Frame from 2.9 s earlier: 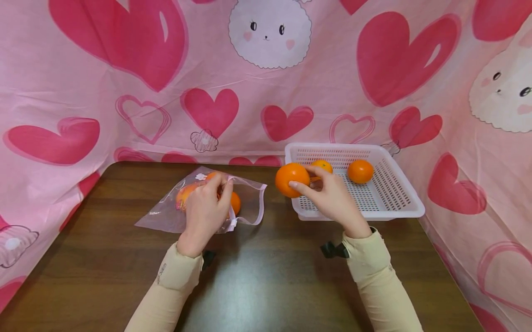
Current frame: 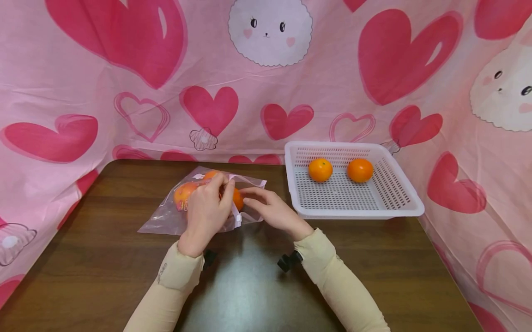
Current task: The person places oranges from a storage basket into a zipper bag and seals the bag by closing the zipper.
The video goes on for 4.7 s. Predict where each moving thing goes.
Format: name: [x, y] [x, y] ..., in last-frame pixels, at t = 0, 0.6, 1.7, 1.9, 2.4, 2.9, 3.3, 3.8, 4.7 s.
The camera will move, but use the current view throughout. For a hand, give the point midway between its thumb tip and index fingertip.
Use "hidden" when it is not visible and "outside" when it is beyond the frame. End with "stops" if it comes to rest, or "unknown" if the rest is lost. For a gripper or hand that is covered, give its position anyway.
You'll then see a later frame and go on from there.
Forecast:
right hand: [240, 198] [249, 197] [269, 183] [273, 179] [285, 170] [296, 160] [304, 156] [312, 151] [324, 151]

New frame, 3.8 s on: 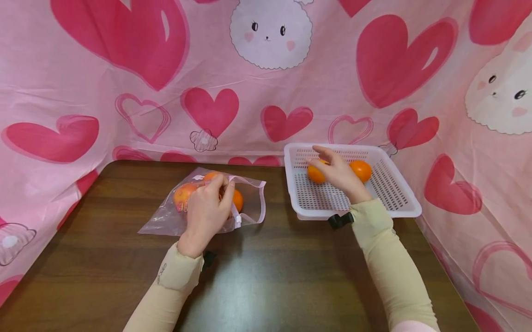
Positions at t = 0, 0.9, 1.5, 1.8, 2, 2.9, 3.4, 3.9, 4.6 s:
orange: [318, 172] [318, 172] [319, 172] [319, 171] [319, 172] [318, 173] [316, 165] [313, 158] [307, 148]
right hand: [312, 152] [323, 152] [320, 164] [319, 168] [319, 169] [317, 170] [317, 164] [314, 156] [309, 146]

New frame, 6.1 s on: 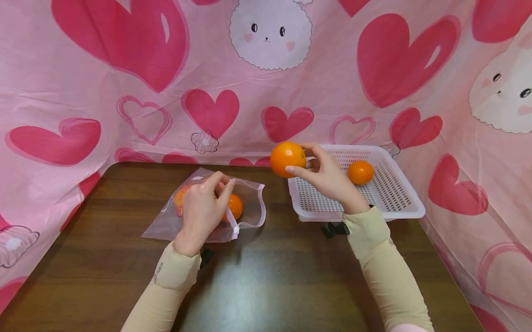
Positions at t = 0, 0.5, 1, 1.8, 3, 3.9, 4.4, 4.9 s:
orange: [288, 160] [274, 176] [256, 200] [222, 221] [219, 226] hidden hidden hidden
right hand: [292, 158] [279, 174] [258, 196] [237, 212] [230, 214] [227, 209] [233, 206] [241, 194]

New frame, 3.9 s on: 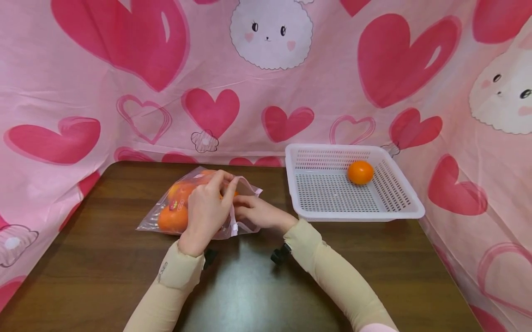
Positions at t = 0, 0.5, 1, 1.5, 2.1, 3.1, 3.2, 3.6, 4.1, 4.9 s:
left hand: [233, 181] [232, 180] [234, 182] [236, 181] [236, 182] [240, 187] [240, 187] stops
right hand: [227, 208] [233, 205] [241, 194] [248, 194] [271, 181] [309, 160] [312, 158] [327, 152] [340, 146] [356, 144]

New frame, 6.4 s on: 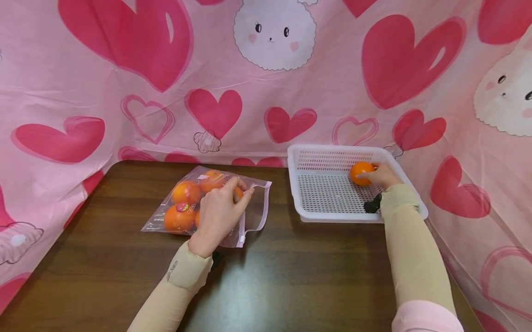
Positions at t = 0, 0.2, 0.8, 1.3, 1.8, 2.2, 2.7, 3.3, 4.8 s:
orange: [362, 173] [361, 175] [360, 176] [360, 169] [356, 162] [356, 160] [352, 156] [342, 150] [320, 151]
right hand: [367, 171] [366, 172] [362, 174] [361, 165] [358, 158] [359, 155] [354, 150] [347, 143] [321, 144]

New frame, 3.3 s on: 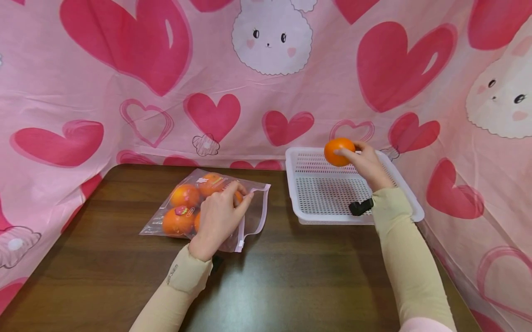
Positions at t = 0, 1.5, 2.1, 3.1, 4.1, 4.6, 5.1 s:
orange: [339, 152] [317, 153] [298, 169] [269, 196] [255, 212] [252, 213] [244, 219]
right hand: [344, 145] [318, 147] [298, 162] [270, 190] [255, 206] [250, 207] [245, 211]

